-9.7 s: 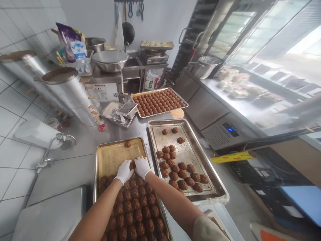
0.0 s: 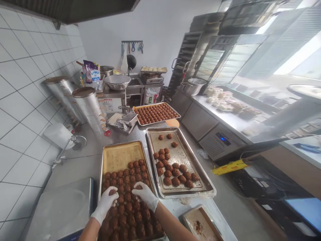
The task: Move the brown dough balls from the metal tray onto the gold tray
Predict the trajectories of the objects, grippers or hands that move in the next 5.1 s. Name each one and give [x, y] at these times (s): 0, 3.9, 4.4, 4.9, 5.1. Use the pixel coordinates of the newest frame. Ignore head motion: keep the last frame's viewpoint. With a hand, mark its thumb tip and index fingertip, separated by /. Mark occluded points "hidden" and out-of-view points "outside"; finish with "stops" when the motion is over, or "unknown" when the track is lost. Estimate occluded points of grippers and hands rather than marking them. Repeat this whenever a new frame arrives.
brown dough ball: hidden [105, 218] [106, 172] hidden hidden
brown dough ball: hidden [145, 218] [114, 170] [115, 167] hidden
left hand: [118, 192]/[117, 190] [113, 217]/[110, 223] [104, 177]/[106, 170] unknown
right hand: [133, 189]/[135, 188] [139, 224]/[140, 223] [113, 173]/[114, 171] [115, 171]/[117, 165] [150, 172]/[149, 170]

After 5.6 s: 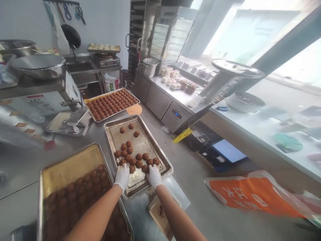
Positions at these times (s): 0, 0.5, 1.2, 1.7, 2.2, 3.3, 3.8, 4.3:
brown dough ball: [132, 169] [132, 169] [132, 169] [132, 166] [81, 174] hidden hidden hidden
brown dough ball: [123, 166] [105, 174] [96, 162] hidden hidden hidden hidden hidden
brown dough ball: [152, 167] [130, 168] [100, 161] hidden hidden hidden hidden hidden
brown dough ball: hidden hidden [137, 165] [141, 166] [91, 169] hidden hidden hidden
brown dough ball: hidden hidden hidden hidden hidden [137, 164] [115, 163] [90, 162]
left hand: [126, 170]/[128, 170] [105, 176]/[107, 169] [93, 163]/[96, 157] [133, 171]/[136, 170] [83, 176]/[85, 169] [131, 169]/[136, 164] unknown
right hand: [150, 174]/[149, 169] [128, 171]/[126, 167] [104, 163]/[102, 160] [142, 170]/[142, 167] [101, 173]/[100, 167] [138, 168]/[137, 163] unknown

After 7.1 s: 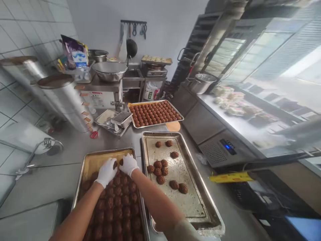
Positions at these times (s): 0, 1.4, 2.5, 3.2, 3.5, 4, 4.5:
brown dough ball: [151, 169] [158, 167] [110, 165] hidden hidden hidden hidden
brown dough ball: hidden [176, 185] hidden [97, 177] [90, 162] hidden hidden
brown dough ball: hidden hidden hidden [87, 178] [86, 164] hidden hidden
left hand: [115, 167]/[117, 161] [157, 177]/[163, 173] [106, 168]/[112, 164] [89, 180]/[93, 172] [85, 167]/[90, 159] [92, 167]/[95, 162] [164, 185]/[163, 180]

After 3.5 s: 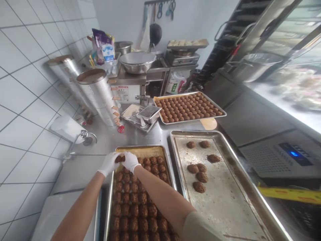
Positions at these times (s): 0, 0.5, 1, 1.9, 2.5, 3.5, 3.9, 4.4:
brown dough ball: [191, 145] [191, 145] [191, 145] [191, 145] [191, 145] [191, 145] [174, 148] [149, 153]
brown dough ball: [199, 187] [199, 187] [196, 182] [119, 167] hidden hidden hidden hidden
brown dough ball: [202, 177] [202, 177] [204, 180] [201, 191] [143, 182] hidden hidden hidden
brown dough ball: [193, 169] [193, 169] [193, 169] [193, 169] [193, 169] [187, 161] hidden hidden
brown dough ball: [201, 168] [201, 168] [201, 168] [201, 168] [201, 168] [192, 170] [193, 174] [198, 183]
left hand: [118, 163]/[122, 155] [125, 164]/[127, 158] [209, 195]/[206, 188] [120, 172]/[121, 168] [148, 186]/[151, 179] [200, 164]/[201, 157] [201, 153]/[204, 150] [158, 157]/[157, 151]
right hand: [123, 163]/[123, 156] [159, 172]/[157, 167] [206, 183]/[208, 178] [198, 187]/[201, 192] [154, 185]/[154, 177] [198, 175]/[199, 171] [199, 180]/[199, 173] [201, 184]/[198, 184]

